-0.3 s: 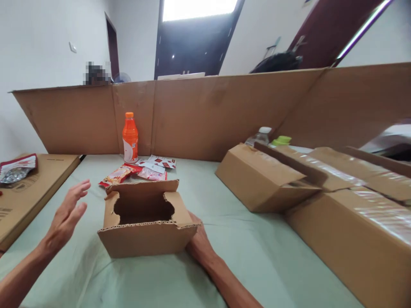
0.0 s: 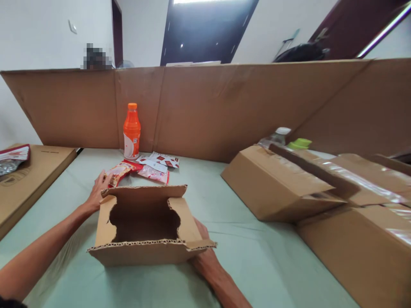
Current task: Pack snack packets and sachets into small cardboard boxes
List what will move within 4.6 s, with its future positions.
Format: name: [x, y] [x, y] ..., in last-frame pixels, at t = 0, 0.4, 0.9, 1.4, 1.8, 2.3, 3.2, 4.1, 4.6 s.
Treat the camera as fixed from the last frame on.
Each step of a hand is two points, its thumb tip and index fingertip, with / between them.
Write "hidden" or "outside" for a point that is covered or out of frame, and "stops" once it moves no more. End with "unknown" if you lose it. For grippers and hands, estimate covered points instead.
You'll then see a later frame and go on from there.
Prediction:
small cardboard box: hidden hidden [143, 239] [143, 239] [142, 243] [148, 246] [154, 243] [156, 244] [153, 246]
red snack packet: [121, 173] [102, 182] [90, 179] [204, 202] [135, 194] [158, 211] [144, 258] stops
pink snack packet: [154, 175] [154, 175] [154, 175] [154, 175] [154, 175] [154, 175] [154, 175] [195, 174] [135, 236]
left hand: [116, 185]/[113, 175] [90, 180]/[88, 180] [36, 181]/[49, 172] [122, 216]/[128, 167] [110, 248]/[106, 257] [103, 236]/[100, 248] [110, 263]/[107, 269] [117, 258]/[110, 271] [109, 260]/[117, 261]

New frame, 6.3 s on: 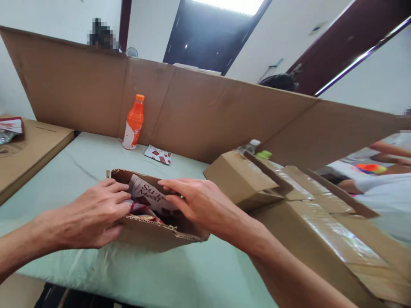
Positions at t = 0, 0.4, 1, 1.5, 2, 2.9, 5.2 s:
small cardboard box: [154, 216] [151, 214] [145, 212] [143, 211] [131, 208] [264, 223] [265, 227]
white sachet with brown squares: [151, 196] [134, 201] [145, 203] hidden hidden hidden hidden
left hand: [121, 221]/[136, 215] [117, 222]/[120, 221] [101, 216]/[102, 180] [110, 203]/[110, 180] [107, 202]/[115, 185] [153, 228]/[164, 213] [100, 194]/[100, 183]
right hand: [166, 197]/[156, 192] [149, 214]/[146, 210] [187, 192]/[175, 187] [187, 186]/[178, 173] [155, 240]/[150, 202] [309, 249]/[324, 236] [179, 293]/[178, 268]

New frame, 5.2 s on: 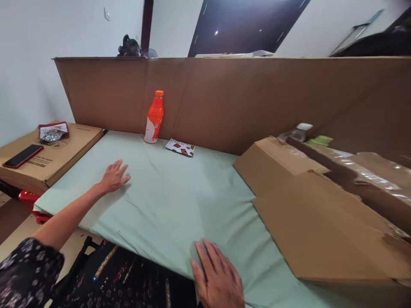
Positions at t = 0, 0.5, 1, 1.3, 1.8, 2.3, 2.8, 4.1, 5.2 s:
small cardboard box: [321, 227] [321, 227] [321, 227] [321, 227] [321, 227] [321, 227] [321, 227] [173, 193] [182, 233]
white sachet with brown squares: hidden hidden hidden hidden hidden hidden hidden [192, 178] [172, 199]
left hand: [125, 178]/[125, 169] [78, 192]/[76, 183] [63, 199]/[61, 193] [123, 189]/[122, 177] [158, 179]/[157, 170] [158, 180]/[157, 172] [176, 200]/[179, 187] [149, 193]/[144, 156] [142, 210]/[143, 167]

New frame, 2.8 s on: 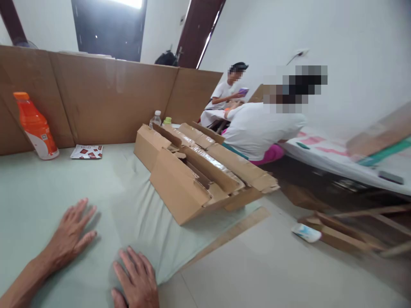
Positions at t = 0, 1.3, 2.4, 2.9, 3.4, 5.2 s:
small cardboard box: [186, 184] [90, 221] [101, 259] [96, 245] [92, 245] [91, 238]
red snack packet: hidden [59, 247] [59, 247] [102, 173] hidden [75, 169]
white sachet with brown squares: hidden [65, 226] [73, 247] [118, 168] hidden [54, 177]
left hand: [92, 231]/[94, 211] [22, 275]/[17, 208] [25, 306]/[9, 234] [16, 302]/outside [17, 307]/outside outside/[10, 230]
right hand: [111, 288]/[112, 267] [92, 262]/[82, 263] [84, 248]/[79, 263] [96, 189]/[101, 191] unknown

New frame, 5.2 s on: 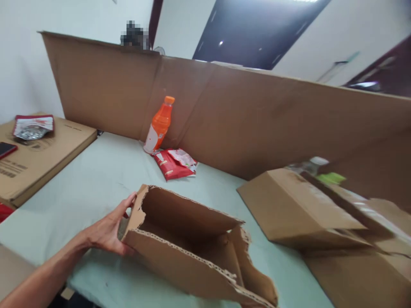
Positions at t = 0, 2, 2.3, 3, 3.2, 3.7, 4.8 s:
small cardboard box: [193, 248] [102, 122] stops
cardboard box with printed flaps: [299, 208] [258, 227] [212, 282] [199, 286] [204, 281] [206, 271] [203, 275]
white sachet with brown squares: hidden [262, 220] [262, 220] [168, 249] [177, 251] outside [202, 190]
left hand: [134, 258]/[136, 192] [138, 239]/[140, 197] [146, 272]/[143, 196] [143, 284]/[147, 208] [144, 281]/[149, 208] [140, 275]/[147, 207] [138, 275]/[147, 207]

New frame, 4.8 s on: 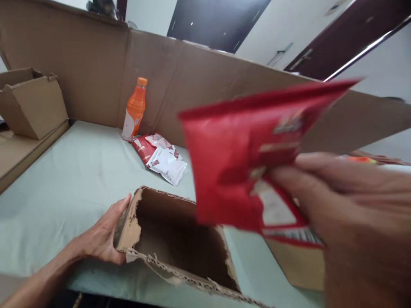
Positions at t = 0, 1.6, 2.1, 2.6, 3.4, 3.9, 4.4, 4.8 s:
cardboard box with printed flaps: [177, 244] hidden hidden hidden [86, 122] stops
taped cardboard box: [332, 246] [332, 246] [332, 246] [290, 258] [202, 282] [212, 282] [193, 256] [94, 162]
red and yellow snack packet: hidden hidden hidden hidden [201, 278] [201, 264] [182, 149] [178, 185]
white sachet with brown squares: hidden hidden hidden hidden [193, 251] [212, 240] [201, 134] [186, 150]

